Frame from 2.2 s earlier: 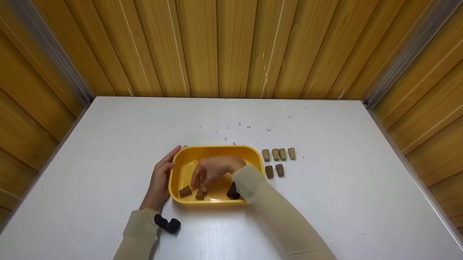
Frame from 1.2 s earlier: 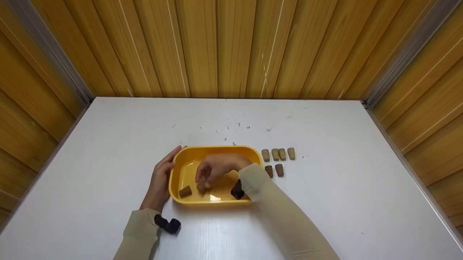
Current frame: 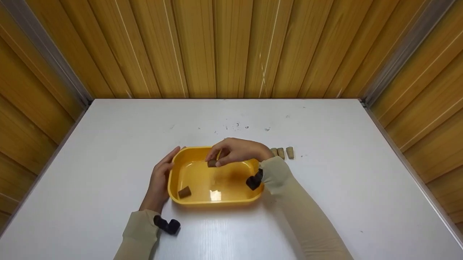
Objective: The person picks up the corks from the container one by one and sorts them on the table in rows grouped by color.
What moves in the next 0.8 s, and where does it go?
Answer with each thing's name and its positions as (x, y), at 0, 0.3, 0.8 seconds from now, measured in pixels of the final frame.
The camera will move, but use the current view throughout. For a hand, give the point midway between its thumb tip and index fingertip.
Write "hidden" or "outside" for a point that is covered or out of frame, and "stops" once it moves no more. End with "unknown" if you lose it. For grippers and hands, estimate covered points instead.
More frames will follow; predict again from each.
dark brown cork: (213, 163) (219, 159) (233, 152)
right hand: (216, 166) (222, 164) (237, 156)

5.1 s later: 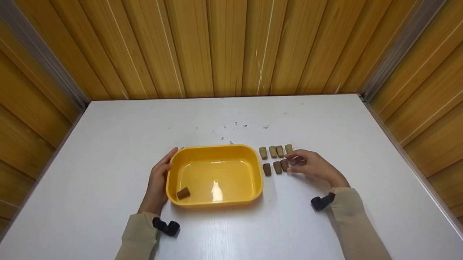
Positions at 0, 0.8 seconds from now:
right hand: (291, 166) (283, 155)

